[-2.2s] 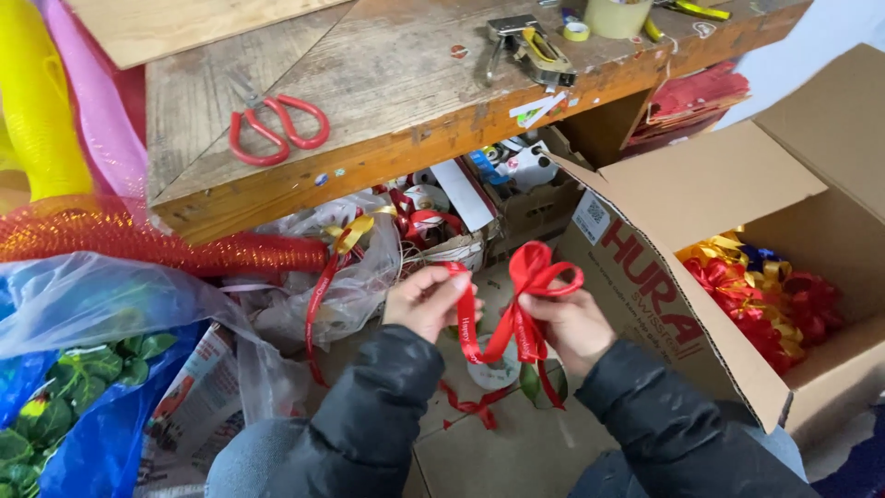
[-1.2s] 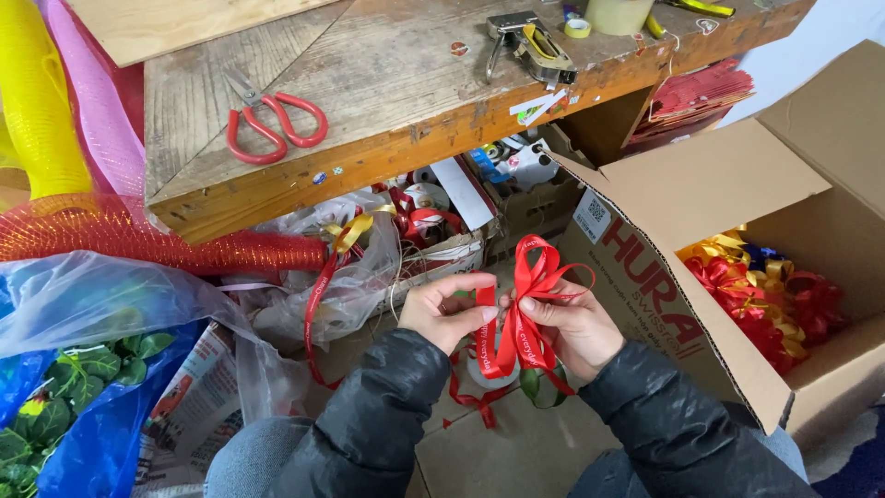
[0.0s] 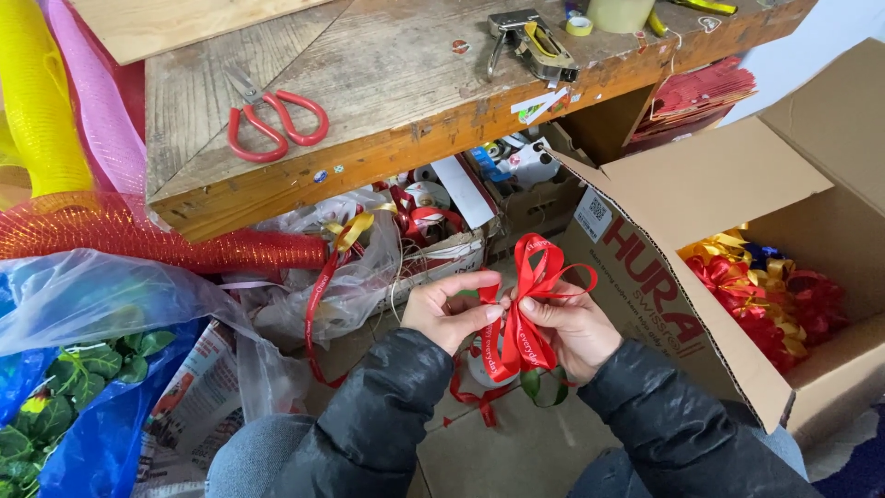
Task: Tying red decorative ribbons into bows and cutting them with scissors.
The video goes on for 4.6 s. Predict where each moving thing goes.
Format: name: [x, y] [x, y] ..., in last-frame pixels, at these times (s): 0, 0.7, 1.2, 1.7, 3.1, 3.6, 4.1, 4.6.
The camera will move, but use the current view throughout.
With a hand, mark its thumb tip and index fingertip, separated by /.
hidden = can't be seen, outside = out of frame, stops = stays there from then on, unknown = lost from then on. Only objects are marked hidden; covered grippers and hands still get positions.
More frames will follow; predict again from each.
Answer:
red ribbon bow: [527, 302] [511, 304] [513, 310] [545, 303] [541, 299] [537, 297] [534, 299] [532, 304]
right hand: [515, 299]/[511, 282] [501, 305]/[506, 303] [494, 312]/[491, 305] [527, 307]/[515, 292] [535, 307]/[529, 291] [523, 301]/[522, 292] [517, 297]/[524, 288] [519, 306]/[512, 287]

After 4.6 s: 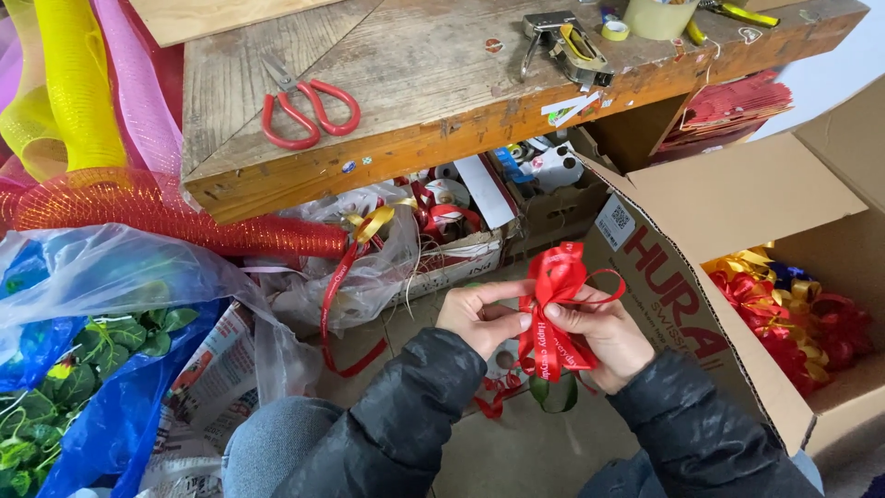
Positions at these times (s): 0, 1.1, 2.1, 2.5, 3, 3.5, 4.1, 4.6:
red ribbon bow: [553, 307] [806, 228] [540, 375] [516, 400] [555, 302] stops
left hand: [532, 314]/[532, 281] [472, 312]/[483, 309] [528, 322]/[518, 366] [524, 313]/[537, 318] [501, 295]/[478, 286] [516, 314]/[511, 283] [525, 314]/[520, 281] [525, 317]/[519, 285]
right hand: [541, 309]/[534, 289] [737, 249]/[752, 249] [528, 398]/[520, 405] [503, 409]/[484, 404] [543, 302]/[539, 286] [548, 305]/[542, 289] [546, 302]/[535, 291] [539, 306]/[532, 292]

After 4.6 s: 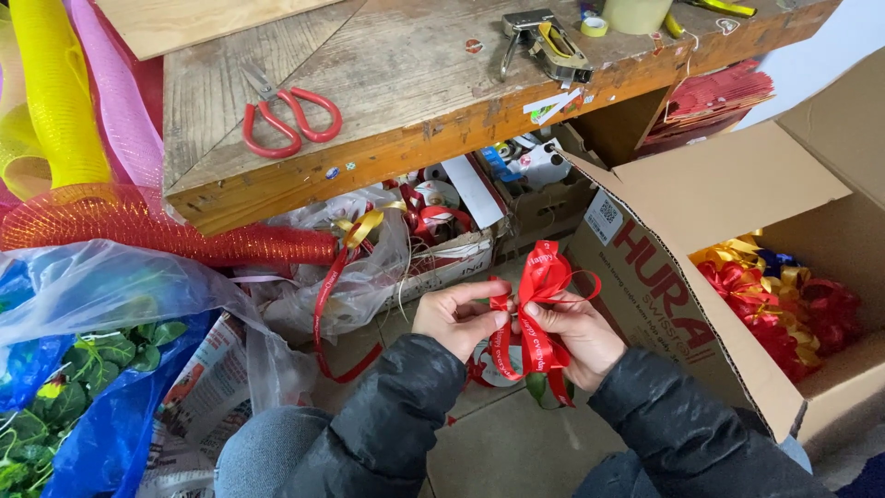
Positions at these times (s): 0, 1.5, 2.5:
red ribbon bow: [539, 304] [521, 304] [519, 303]
left hand: [510, 316]/[504, 285] [509, 311]/[500, 301] [503, 306]/[499, 312]
right hand: [524, 305]/[517, 291] [502, 305]/[505, 286] [505, 322]/[513, 311]

